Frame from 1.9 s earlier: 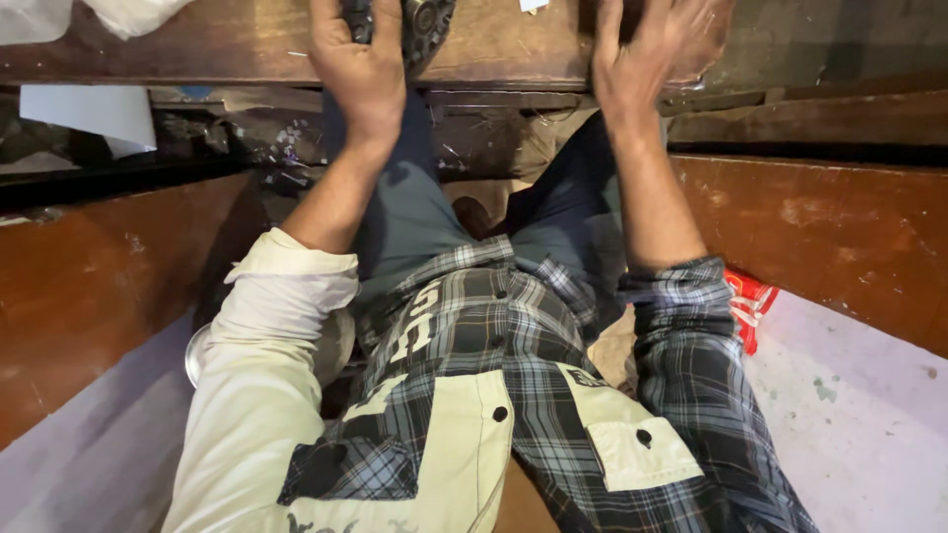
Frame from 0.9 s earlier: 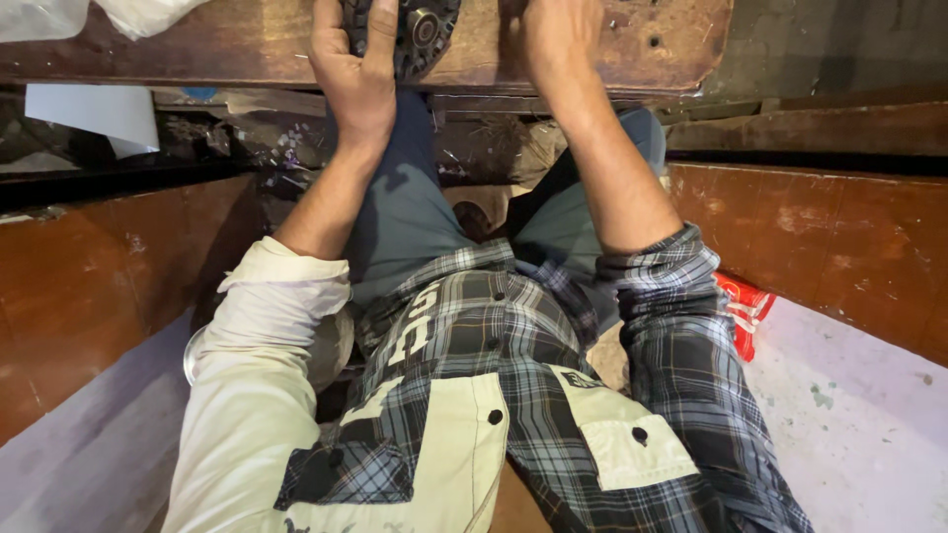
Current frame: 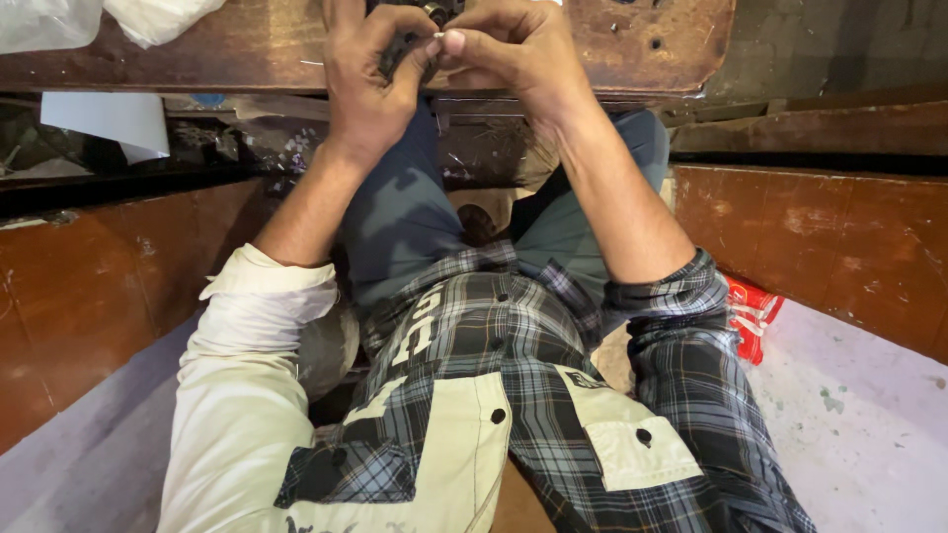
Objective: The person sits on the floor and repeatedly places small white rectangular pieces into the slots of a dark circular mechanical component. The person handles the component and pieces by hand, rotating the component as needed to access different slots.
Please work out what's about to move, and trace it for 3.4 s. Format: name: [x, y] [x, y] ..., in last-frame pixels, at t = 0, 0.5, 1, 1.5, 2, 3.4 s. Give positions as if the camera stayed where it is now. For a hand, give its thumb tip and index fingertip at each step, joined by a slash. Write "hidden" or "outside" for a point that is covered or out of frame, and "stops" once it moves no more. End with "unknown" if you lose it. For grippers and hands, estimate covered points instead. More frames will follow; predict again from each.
small white paper piece: [438, 36] outside hidden hidden hidden hidden
left hand: [438, 36]/[425, 29] outside outside outside outside [391, 24]/outside
right hand: [455, 37]/[449, 29] [438, 0]/outside unknown

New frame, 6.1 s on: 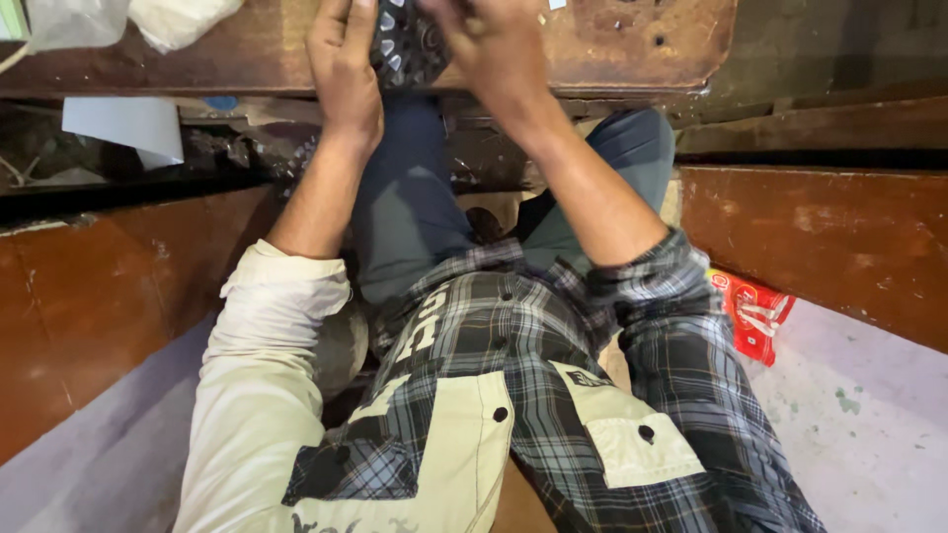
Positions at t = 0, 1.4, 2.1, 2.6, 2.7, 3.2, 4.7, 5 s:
dark round slotted motor stator: [407, 38] [420, 8] [430, 25] [419, 42] [419, 41] [428, 35] [400, 33] [401, 35]
left hand: outside [474, 8]/outside outside outside outside outside outside outside
right hand: [455, 0]/outside outside [491, 1]/outside [447, 22]/[453, 3] [443, 17]/outside [455, 4]/outside [415, 9]/outside [414, 3]/outside

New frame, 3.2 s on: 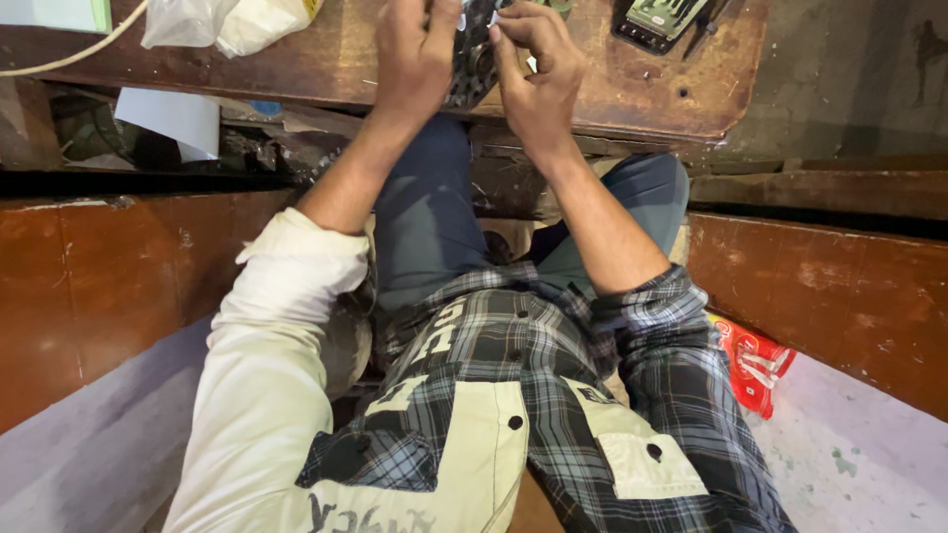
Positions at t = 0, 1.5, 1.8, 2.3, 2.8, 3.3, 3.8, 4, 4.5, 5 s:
dark round slotted motor stator: [470, 56] [446, 51] [446, 53] [472, 53] [466, 54] [467, 57] [454, 55] stops
small white paper piece: hidden [420, 7] [410, 0] [461, 34] [467, 34] [499, 23] hidden hidden hidden hidden
left hand: outside [401, 11]/[408, 7] [405, 11]/[406, 2] [450, 41]/[450, 28] [457, 47]/[458, 34] outside/[448, 1] [428, 28]/outside [425, 30]/outside [420, 32]/[441, 1] [418, 38]/[436, 2]
right hand: [499, 32]/[502, 27] [463, 32]/[465, 15] [462, 26]/[467, 6] [472, 45]/[465, 26] [471, 42]/[471, 36] [501, 34]/[506, 28] [468, 33]/[476, 27] [465, 20]/[475, 17] [456, 27]/[466, 22] [455, 32]/[462, 10]

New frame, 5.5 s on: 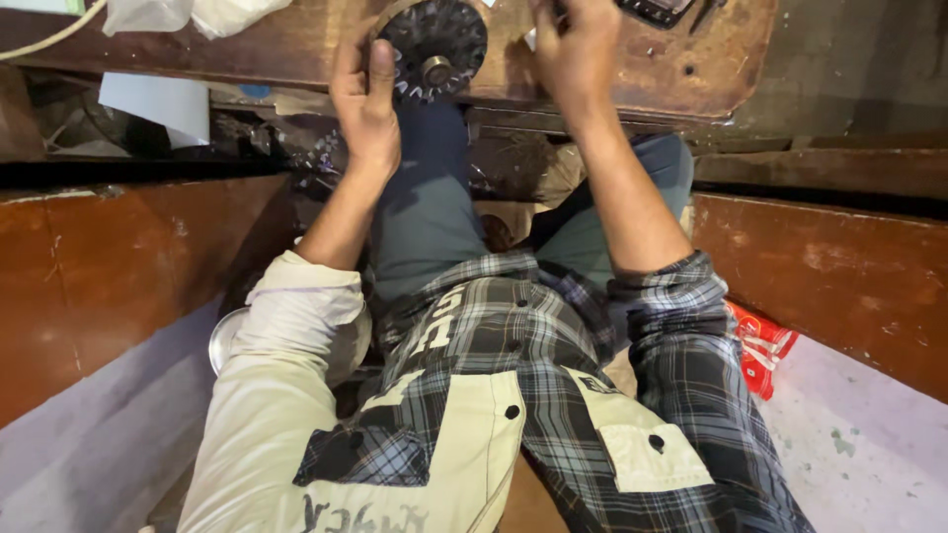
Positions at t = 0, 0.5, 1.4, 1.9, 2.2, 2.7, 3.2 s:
dark round slotted motor stator: [431, 47] [429, 48] [486, 46] [477, 46] stops
small white paper piece: [530, 40] outside [522, 18] [505, 13] hidden hidden hidden
left hand: [382, 47]/[382, 20] [381, 47]/[390, 34] [462, 5]/[491, 10] outside outside outside [450, 1]/outside
right hand: outside [497, 10]/outside [507, 35]/[518, 19] [498, 29]/[505, 25] [491, 21]/[502, 19] [488, 21]/[499, 3] [486, 20]/[495, 5]

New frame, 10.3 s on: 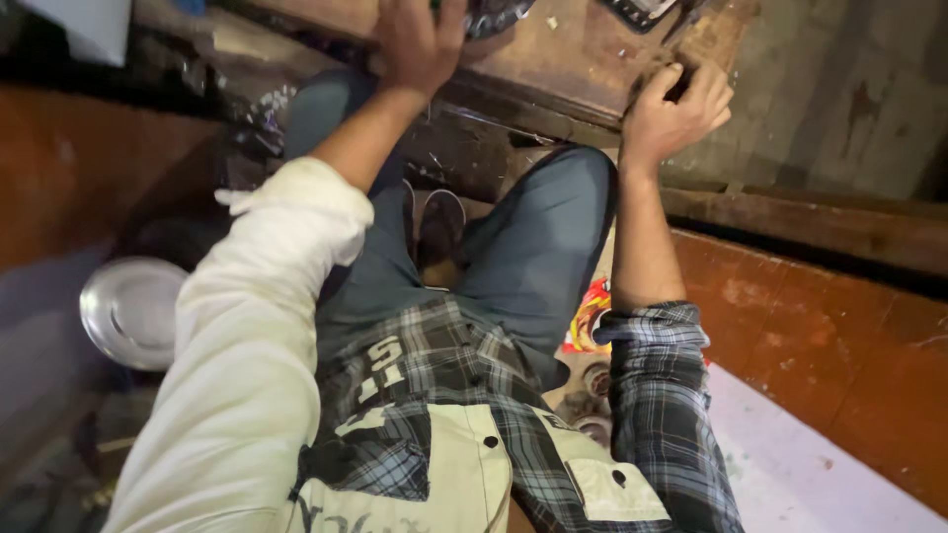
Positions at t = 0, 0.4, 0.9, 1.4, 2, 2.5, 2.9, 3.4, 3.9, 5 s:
dark round slotted motor stator: hidden outside outside [523, 14] [494, 14] [489, 21] [497, 19] [490, 29] [478, 31] [466, 33]
bunch of white paper pieces: hidden hidden hidden hidden hidden hidden hidden hidden [567, 51] [540, 51]
right hand: [672, 67]/[689, 59] [679, 76]/[688, 63] outside outside outside outside outside unknown

